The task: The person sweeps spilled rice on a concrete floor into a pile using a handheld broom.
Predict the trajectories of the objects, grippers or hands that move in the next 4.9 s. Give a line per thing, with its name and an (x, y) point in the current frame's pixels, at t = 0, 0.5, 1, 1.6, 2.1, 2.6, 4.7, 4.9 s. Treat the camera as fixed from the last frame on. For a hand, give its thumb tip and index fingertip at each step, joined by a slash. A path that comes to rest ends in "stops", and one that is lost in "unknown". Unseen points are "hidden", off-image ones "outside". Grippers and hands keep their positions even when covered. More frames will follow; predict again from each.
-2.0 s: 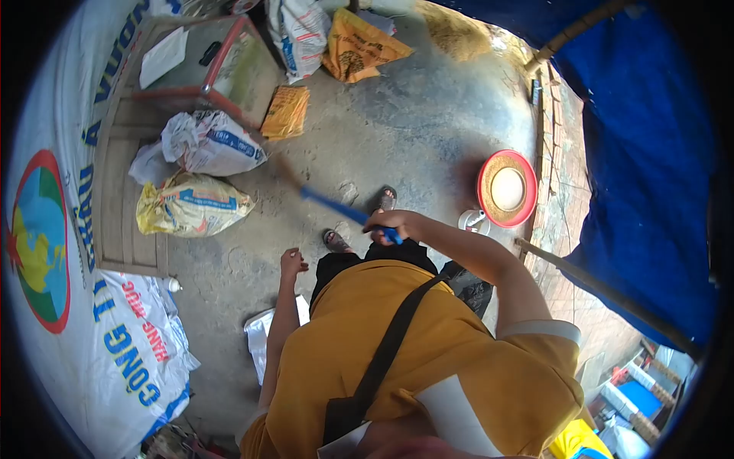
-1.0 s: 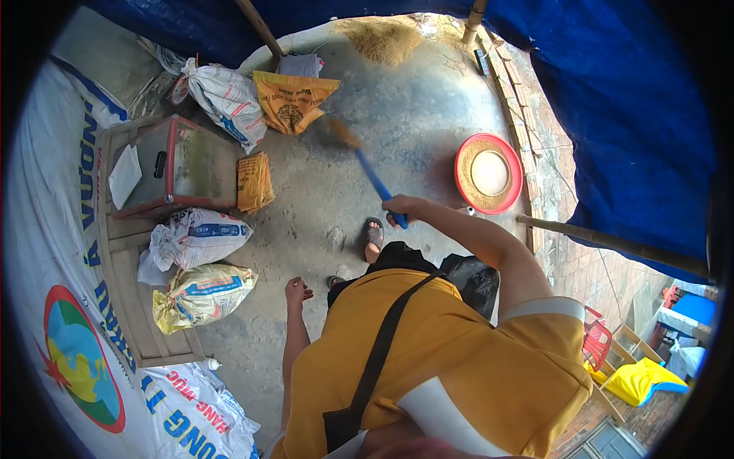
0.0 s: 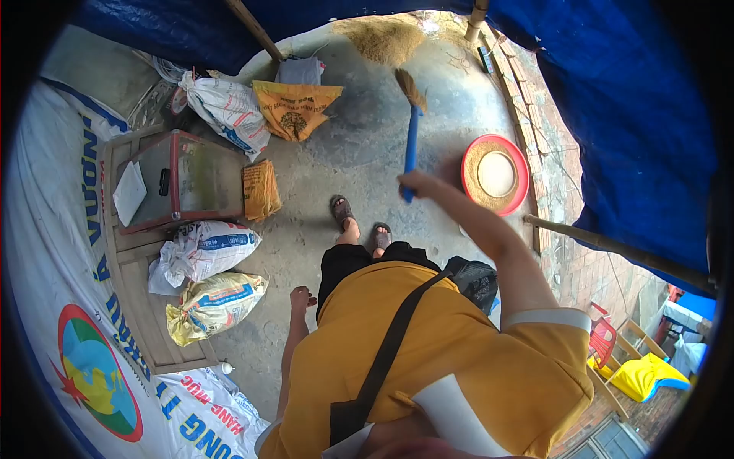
straw broom with blue handle: (413, 132) (297, 230) (351, 119) (289, 167) (377, 75) (376, 61) (411, 225) (422, 119)
left hand: (306, 289)/(306, 286) (276, 238)/(277, 235) (265, 239)/(267, 238) (274, 199)/(276, 198) (288, 179)/(288, 179) (299, 169)/(299, 169) (320, 54)/(320, 57) (299, 61)/(298, 63)
right hand: (399, 179)/(402, 184) (311, 209)/(318, 210) (381, 117)/(387, 120) (326, 149)/(329, 153) (409, 70)/(414, 73) (407, 76)/(411, 79) (410, 218)/(411, 222) (407, 106)/(409, 113)

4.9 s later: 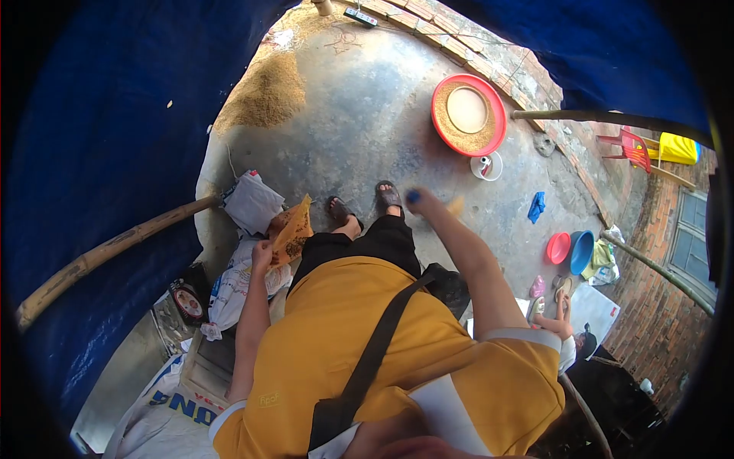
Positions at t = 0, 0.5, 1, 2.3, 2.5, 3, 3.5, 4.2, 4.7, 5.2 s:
straw broom with blue handle: (427, 202) (316, 101) (430, 183) (412, 70) (349, 46) (367, 44) (304, 52) (316, 125) (419, 280) (376, 179)
cigarette: hidden hidden hidden hidden hidden hidden hidden (371, 255) (392, 256) (412, 256)
left hand: (271, 244)/(270, 243) (273, 243)/(273, 239) (268, 227)/(269, 224) (279, 176)/(278, 174) (286, 183)/(286, 182) (291, 169)/(291, 170) (310, 198)/(309, 198) (372, 251)/(368, 250) (444, 277)/(448, 276) (415, 254)/(410, 253)
right hand: (405, 203)/(410, 203) (360, 140)/(352, 146) (430, 194)/(432, 196) (383, 71)/(387, 73) (340, 46)/(341, 47) (390, 55)/(391, 60) (329, 47)/(326, 56) (334, 123)/(339, 126) (418, 256)/(427, 258) (367, 127)/(377, 139)

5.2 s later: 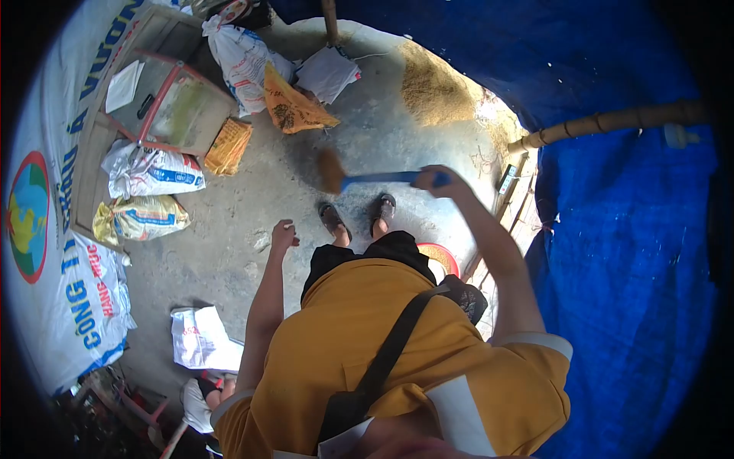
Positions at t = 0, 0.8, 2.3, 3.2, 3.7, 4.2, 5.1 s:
straw broom with blue handle: (373, 178) (298, 243) (228, 302) (231, 288) (192, 315) (240, 252) (150, 319)
cigarette: (289, 225) (305, 280) hidden hidden hidden (233, 332) hidden
left hand: (292, 228)/(292, 223) (310, 281)/(307, 276) (264, 342)/(264, 340) (272, 349)/(273, 345) (267, 355)/(267, 352) (235, 334)/(236, 329) (223, 349)/(226, 348)
right hand: (423, 168)/(412, 177) (315, 225)/(315, 235) (244, 285)/(249, 294) (249, 291)/(251, 293) (201, 301)/(205, 305) (258, 247)/(257, 254) (158, 307)/(162, 311)

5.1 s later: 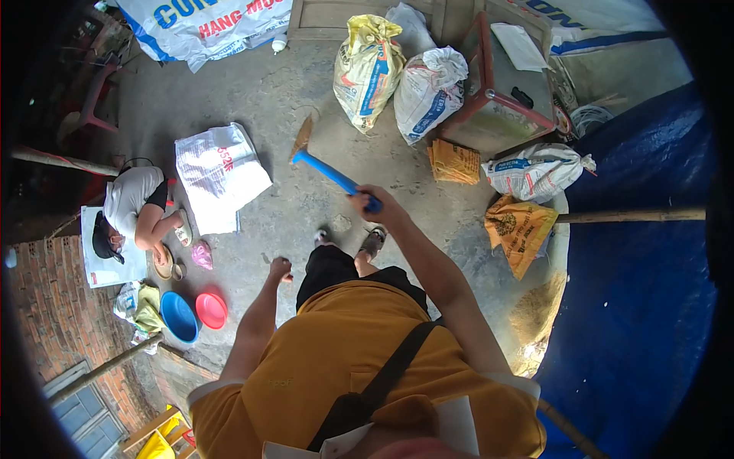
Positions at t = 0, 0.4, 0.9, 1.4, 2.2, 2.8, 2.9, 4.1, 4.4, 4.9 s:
straw broom with blue handle: (325, 170) (432, 236) (381, 182) (232, 84) (272, 104) (237, 44) (243, 36) (240, 84) (296, 130) (287, 154)
cigarette: hidden hidden (335, 153) (339, 147) (347, 138) (368, 156) (370, 161) (362, 174) (361, 190) (387, 260)
left hand: (288, 263)/(291, 265) (325, 206)/(326, 201) (336, 156)/(340, 157) (242, 89)/(246, 93) (278, 115)/(276, 120) (238, 64)/(234, 67) (249, 55)/(246, 59) (256, 97)/(255, 101) (310, 147)/(309, 151) (248, 164)/(254, 170)
right hand: (362, 191)/(353, 197) (465, 286)/(453, 286) (397, 173)/(399, 177) (278, 97)/(269, 106) (352, 133)/(347, 133) (372, 151)/(368, 150) (374, 155)/(370, 154) (366, 168)/(364, 169) (369, 183)/(367, 181) (393, 257)/(390, 252)

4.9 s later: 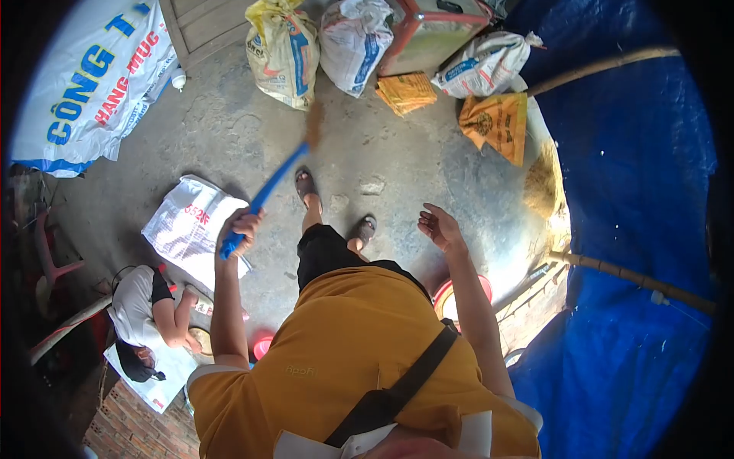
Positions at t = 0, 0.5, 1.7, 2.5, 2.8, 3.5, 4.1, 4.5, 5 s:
straw broom with blue handle: (281, 173) (291, 191) (224, 209) (226, 193) (265, 194) (417, 239) (311, 196) (451, 261) (320, 202)
cigarette: (428, 215) (451, 259) (391, 280) (408, 283) (437, 293) (426, 284) (415, 276) (418, 277) (423, 278)
left hand: (246, 208)/(257, 210) (330, 201)/(325, 193) (248, 206)/(246, 211) (218, 208)/(217, 214) (287, 194)/(284, 193) (377, 243)/(378, 248) (325, 198)/(322, 197) (415, 258)/(412, 262) (321, 206)/(317, 208)
right hand: (432, 208)/(425, 206) (454, 254)/(447, 252) (396, 276)/(392, 270) (413, 280)/(408, 275) (442, 291)/(437, 287) (401, 271)/(390, 267) (417, 273)/(413, 272) (416, 271)/(404, 269) (399, 269)/(386, 264)

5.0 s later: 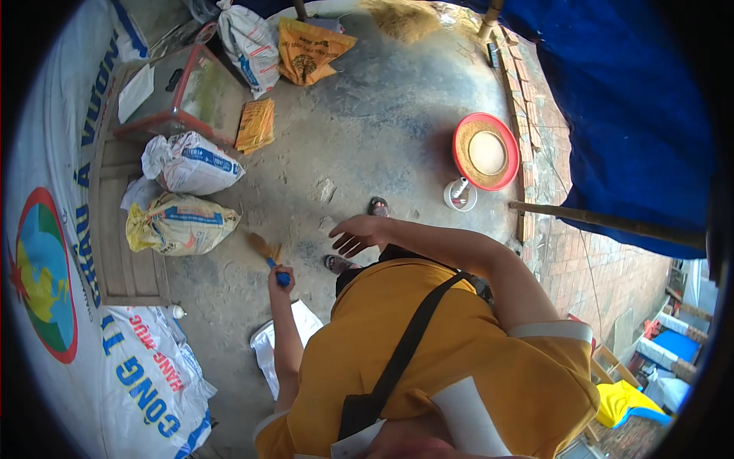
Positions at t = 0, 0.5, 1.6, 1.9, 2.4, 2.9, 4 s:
straw broom with blue handle: (273, 264) (337, 164) (399, 152) (409, 115) (303, 203) (401, 96) (265, 134)
left hand: (277, 264)/(277, 268) (332, 193)/(333, 197) (319, 227)/(319, 229) (315, 236)/(316, 236) (301, 276)/(302, 276) (319, 255)/(320, 257) (262, 205)/(266, 208)
right hand: (335, 234)/(334, 241) (370, 200)/(367, 209) (431, 141)/(435, 146) (401, 164)/(406, 166) (321, 186)/(328, 187) (427, 106)/(432, 109) (289, 119)/(293, 120)

